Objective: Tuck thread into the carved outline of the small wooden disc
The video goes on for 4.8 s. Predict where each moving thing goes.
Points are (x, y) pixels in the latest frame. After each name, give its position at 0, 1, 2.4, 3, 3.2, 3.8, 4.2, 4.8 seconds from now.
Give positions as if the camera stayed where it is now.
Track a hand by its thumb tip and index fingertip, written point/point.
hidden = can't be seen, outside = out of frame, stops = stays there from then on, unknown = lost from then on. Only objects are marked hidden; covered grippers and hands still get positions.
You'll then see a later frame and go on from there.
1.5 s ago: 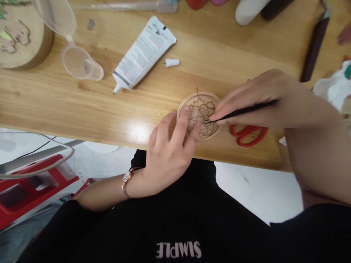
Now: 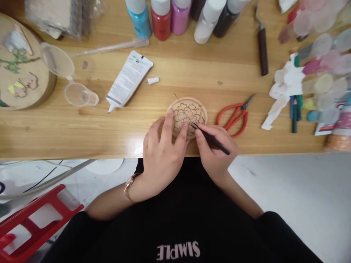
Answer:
black tweezers: (211, 138) (208, 140) (209, 133) (209, 132) (212, 129) (216, 121) (215, 121) (224, 110)
thin metallic thread: (180, 104) (179, 106) (179, 105) (174, 114) (173, 115) (173, 113) (173, 113) (175, 108)
right hand: (198, 132)/(196, 127) (196, 132)/(192, 128) (196, 126)/(191, 123) (198, 128)/(191, 127) (200, 127)/(192, 127) (200, 123)/(191, 124) (199, 124)/(192, 126) (209, 106)/(197, 100)

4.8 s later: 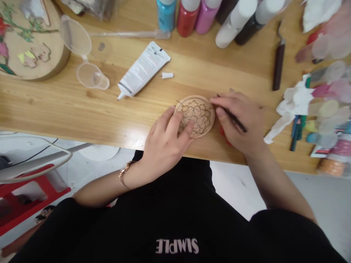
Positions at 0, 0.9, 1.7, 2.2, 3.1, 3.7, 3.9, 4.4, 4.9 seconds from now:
black tweezers: (233, 117) (206, 144) (206, 143) (206, 143) (221, 142) (213, 145) stops
small wooden disc with flower outline: (195, 116) (190, 126) stops
left hand: (191, 137)/(192, 123) (178, 143)/(186, 130) (183, 146)/(184, 131) (185, 138)/(188, 132) (192, 150)/(189, 133) stops
right hand: (219, 110)/(208, 103) (209, 140)/(193, 131) (206, 140)/(193, 130) (204, 139)/(193, 130) (211, 135)/(202, 125) (200, 137)/(195, 132) stops

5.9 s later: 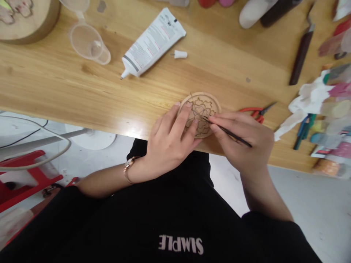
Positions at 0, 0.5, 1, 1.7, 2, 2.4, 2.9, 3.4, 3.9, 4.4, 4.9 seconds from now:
black tweezers: (228, 131) (229, 132) (231, 132) (234, 125) (229, 136) (210, 130) (212, 125) (210, 128) (212, 133) (209, 128) (214, 134)
small wooden disc with flower outline: (201, 115) (200, 115) (200, 115) (200, 115) (196, 120) (193, 119) (192, 119) (192, 119) (194, 119) stops
thin metallic thread: (194, 102) (198, 101) (193, 103) (194, 100) (196, 100) (197, 100) (203, 97) stops
left hand: (201, 138)/(196, 121) (200, 138)/(197, 123) (200, 138)/(197, 122) (195, 139)/(196, 123) (184, 142)/(189, 124) (183, 142)/(188, 126) (185, 142)/(187, 128) (185, 143)/(189, 127) (185, 143)/(191, 125) (189, 148)/(191, 126) (194, 145)/(196, 124)
right hand: (212, 126)/(207, 121) (213, 126)/(206, 123) (215, 126)/(208, 121) (223, 121)/(217, 108) (217, 131)/(212, 124) (204, 120)/(197, 124) (204, 117)/(201, 126) (203, 118)/(202, 129) (206, 128)/(202, 128) (209, 131)/(204, 130) (210, 128)/(200, 126)

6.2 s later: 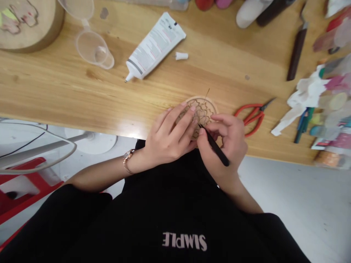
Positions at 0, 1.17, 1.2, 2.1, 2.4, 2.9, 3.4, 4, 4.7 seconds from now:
black tweezers: (215, 145) (209, 144) (210, 144) (219, 141) (223, 141) (216, 145) (210, 145) (211, 144) (213, 141)
thin metallic thread: (205, 98) (199, 103) (198, 103) (210, 98) (207, 98) stops

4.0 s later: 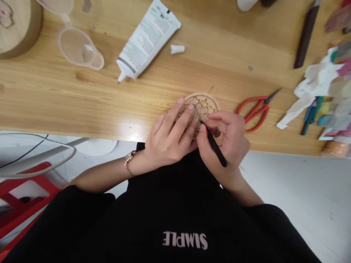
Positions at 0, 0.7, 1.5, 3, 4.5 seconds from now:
black tweezers: (214, 144) (217, 141) (224, 136) (230, 133) (231, 129)
thin metallic thread: (207, 96) (208, 95) (207, 96) (200, 96) (195, 106)
right hand: (203, 128)/(208, 115) (203, 125)/(206, 114) (206, 126)/(203, 120) stops

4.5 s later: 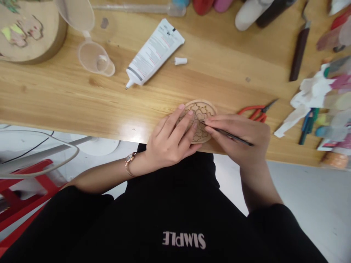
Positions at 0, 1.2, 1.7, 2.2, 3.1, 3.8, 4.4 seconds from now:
black tweezers: (228, 134) (231, 133) (228, 125) (225, 114) stops
right hand: (207, 129)/(202, 127) (209, 128)/(206, 126) (209, 130)/(202, 133) (207, 122)/(203, 125) stops

